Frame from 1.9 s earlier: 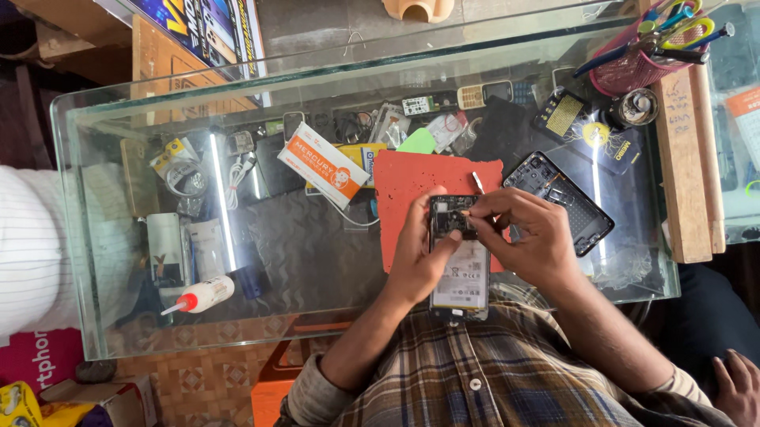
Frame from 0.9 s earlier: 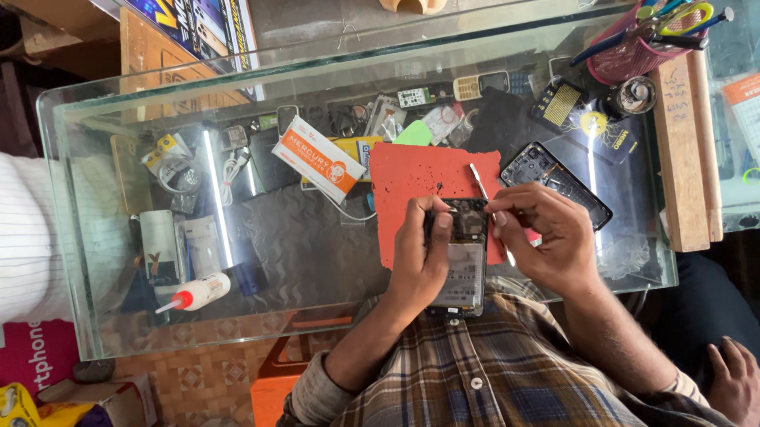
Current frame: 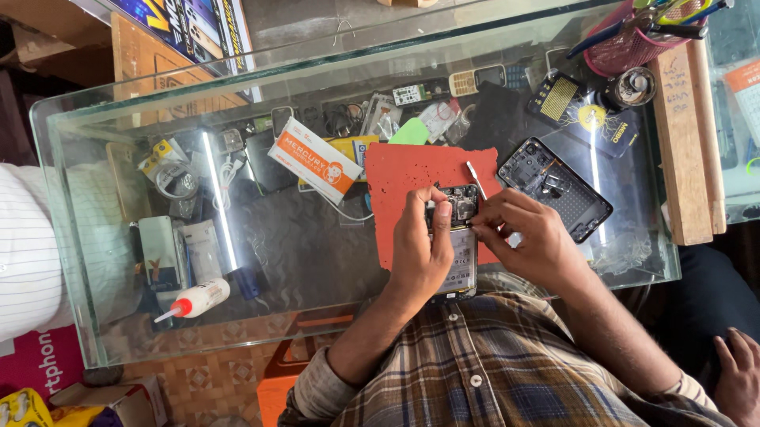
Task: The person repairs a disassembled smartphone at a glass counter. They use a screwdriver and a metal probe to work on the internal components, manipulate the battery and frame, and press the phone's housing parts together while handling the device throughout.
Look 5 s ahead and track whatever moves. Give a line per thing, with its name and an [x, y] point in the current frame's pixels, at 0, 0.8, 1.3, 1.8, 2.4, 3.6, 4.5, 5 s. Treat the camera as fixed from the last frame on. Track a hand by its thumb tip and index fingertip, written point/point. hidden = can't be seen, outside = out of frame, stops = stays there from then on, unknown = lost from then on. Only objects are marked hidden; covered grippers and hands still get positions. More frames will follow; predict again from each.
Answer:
opened smartphone with exposed battery: [454, 241] [449, 242] [458, 267] [465, 270] [468, 267] [474, 262] [486, 264] [484, 267]
left hand: [445, 204]/[440, 198] [437, 199]/[432, 193] [453, 215]/[451, 216] [450, 225]/[450, 194] [450, 236]/[455, 191] [451, 221]/[460, 185] [465, 240]/[468, 208] [463, 247]/[466, 216]
right hand: [480, 228]/[478, 219] [531, 205]/[530, 194] [496, 226]/[493, 204] [477, 225]/[475, 211] [473, 237]/[475, 224] [474, 222]/[468, 205] [486, 241]/[489, 219] [483, 246]/[487, 226]

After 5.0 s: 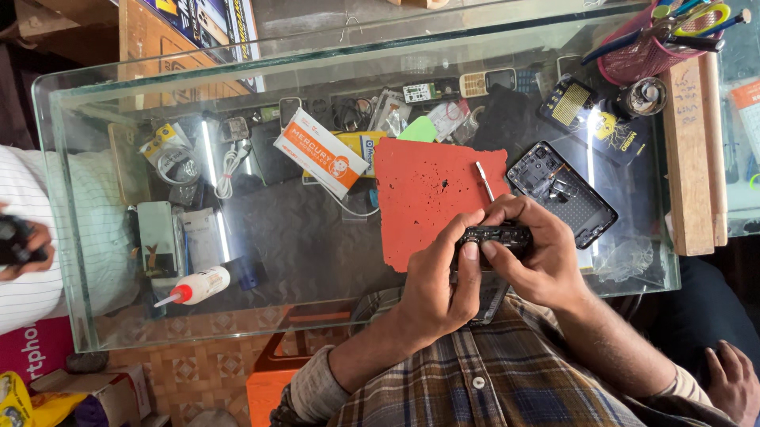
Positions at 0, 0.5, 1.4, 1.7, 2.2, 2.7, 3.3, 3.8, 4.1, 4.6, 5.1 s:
opened smartphone with exposed battery: [489, 268] [493, 270] [451, 260] [452, 259] [465, 263] [467, 262] [467, 265] [468, 266] [471, 267] [474, 270] [474, 276]
left hand: [470, 247]/[475, 215] [474, 253]/[479, 217] [433, 214]/[435, 188] [436, 219]/[437, 189] [429, 228]/[445, 188] [444, 246]/[452, 188] [444, 246]/[457, 193] [447, 243]/[462, 200] [451, 243]/[462, 202] [450, 255]/[463, 207] [445, 261]/[454, 213]
right hand: [489, 247]/[493, 227] [489, 251]/[493, 234] [558, 203]/[547, 191] [560, 201]/[563, 192] [566, 194]/[569, 184] [498, 236]/[496, 224] [467, 248]/[462, 232] [466, 250]/[465, 237] [479, 248]/[483, 234] [479, 253]/[496, 204] [473, 263]/[496, 210]

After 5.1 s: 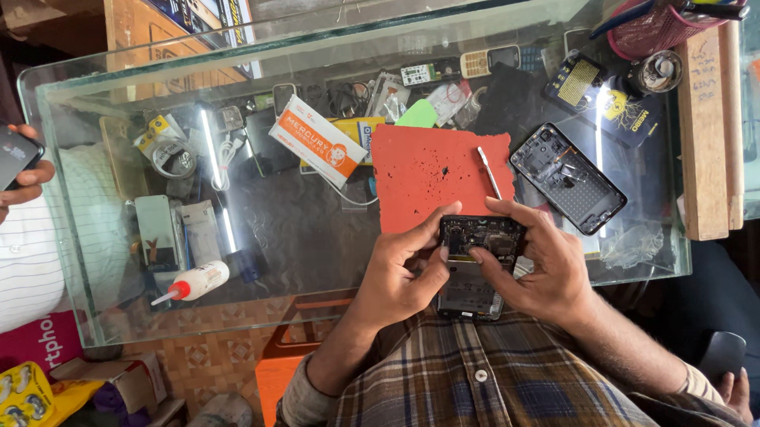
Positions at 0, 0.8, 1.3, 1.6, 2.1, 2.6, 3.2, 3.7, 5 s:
opened smartphone with exposed battery: [476, 266] [481, 263] [481, 264] [482, 264] [482, 266] [482, 266] [479, 265] [467, 251] [483, 262]
left hand: [446, 252]/[455, 202] [452, 259]/[468, 216] [454, 259]/[467, 217] [455, 257]/[469, 217] [454, 258]/[462, 213] [451, 260]/[467, 218] [454, 249]/[463, 214] [439, 230]/[447, 196] [488, 239]/[481, 200]
right hand: [476, 252]/[499, 197] [469, 255]/[497, 200] [471, 256]/[495, 199] [471, 258]/[495, 201] [473, 262]/[495, 206] [474, 260]/[496, 205] [472, 256]/[492, 202] [603, 176]/[602, 169] [510, 227]/[513, 210]

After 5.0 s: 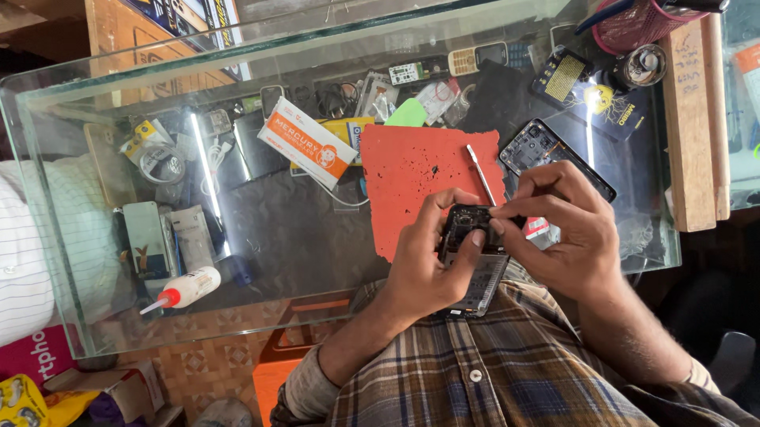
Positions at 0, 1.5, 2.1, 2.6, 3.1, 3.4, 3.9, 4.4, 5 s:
opened smartphone with exposed battery: [475, 260] [481, 262] [481, 263] [482, 259] [427, 233] [418, 203] [422, 198] [436, 204] [443, 209]
black phone back cover: [559, 164] [559, 164] [559, 164] [559, 164] [559, 164] [557, 172] [575, 162] [571, 160] [558, 159]
black phone inner frame: [540, 151] [540, 151] [540, 151] [540, 151] [540, 151] [539, 158] [555, 145] [555, 140] [546, 145]
left hand: [480, 236]/[471, 198] [491, 238]/[480, 219] [488, 241]/[480, 221] [481, 247]/[484, 218] [403, 201]/[403, 188] [381, 201]/[370, 189] [417, 224]/[364, 185] [435, 229]/[379, 208] [430, 236]/[384, 214]
right hand: [502, 223]/[504, 207] [503, 230]/[502, 213] [502, 234]/[501, 218] [498, 229]/[500, 215] [546, 183]/[564, 147] [545, 212]/[585, 156] [576, 173]/[581, 148] [579, 152]/[581, 135] [554, 184]/[592, 141]

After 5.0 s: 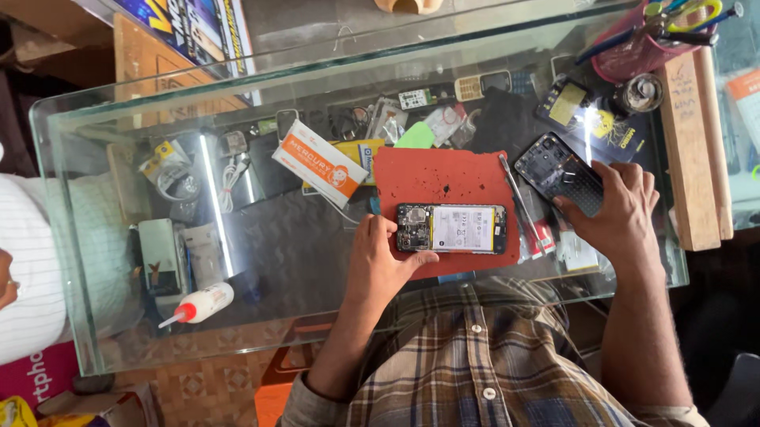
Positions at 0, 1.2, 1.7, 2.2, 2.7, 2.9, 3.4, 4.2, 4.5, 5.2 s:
black phone back cover: [563, 179] [566, 183] [563, 183] [562, 183] [562, 183] [562, 182] [518, 175] [327, 223] [323, 223] [336, 226]
black phone inner frame: [550, 166] [554, 168] [552, 169] [550, 168] [550, 168] [550, 166] [502, 162] [315, 234] [314, 235] [332, 251]
left hand: [439, 254]/[393, 232] [526, 150]/[525, 150] [523, 148]/[524, 147] [522, 148]/[522, 147] [531, 142]/[523, 146] [536, 137]/[526, 139] [483, 142]/[475, 129] [315, 238]/[305, 236] [312, 241]/[300, 239] [325, 259]/[322, 256]
right hand: [558, 205]/[594, 163] [556, 211]/[564, 184] [557, 209]/[567, 173] [570, 216]/[562, 191] [570, 216]/[559, 187] [546, 222]/[563, 185] [526, 216]/[528, 173] [376, 231]/[348, 207] [387, 223]/[364, 199] [399, 216]/[382, 193]

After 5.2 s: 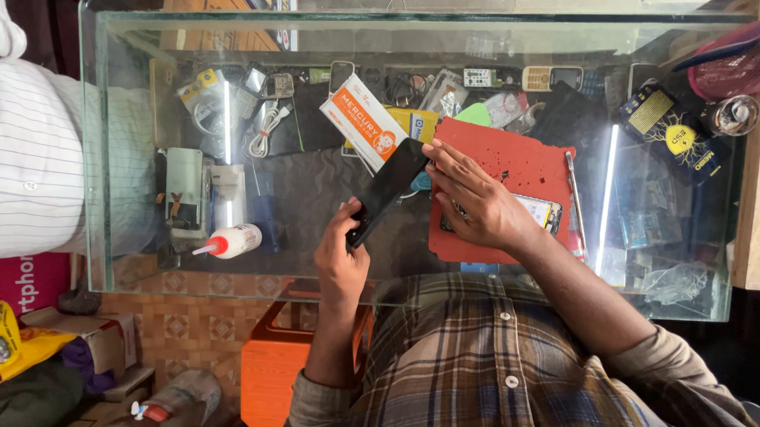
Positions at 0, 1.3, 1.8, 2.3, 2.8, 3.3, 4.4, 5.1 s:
black phone back cover: [387, 190] [362, 166] [474, 177] [461, 188] [430, 188] [444, 188] [465, 163] [661, 137]
black phone inner frame: [369, 217] [336, 192] [438, 183] [427, 179] [409, 175] [410, 183] [402, 175] [375, 183]
left hand: [352, 225]/[351, 221] [326, 207]/[320, 197] [408, 190]/[402, 163] [434, 181]/[396, 138] [432, 184]/[386, 115] [425, 192]/[391, 120] [392, 204]/[393, 132] [352, 189]/[358, 144]
right hand: [442, 196]/[431, 169] [433, 220]/[427, 170] [501, 182]/[511, 166] [497, 200]/[508, 193] [466, 229]/[459, 189] [482, 213]/[475, 189] [511, 179]/[500, 176] [689, 176]/[680, 168]

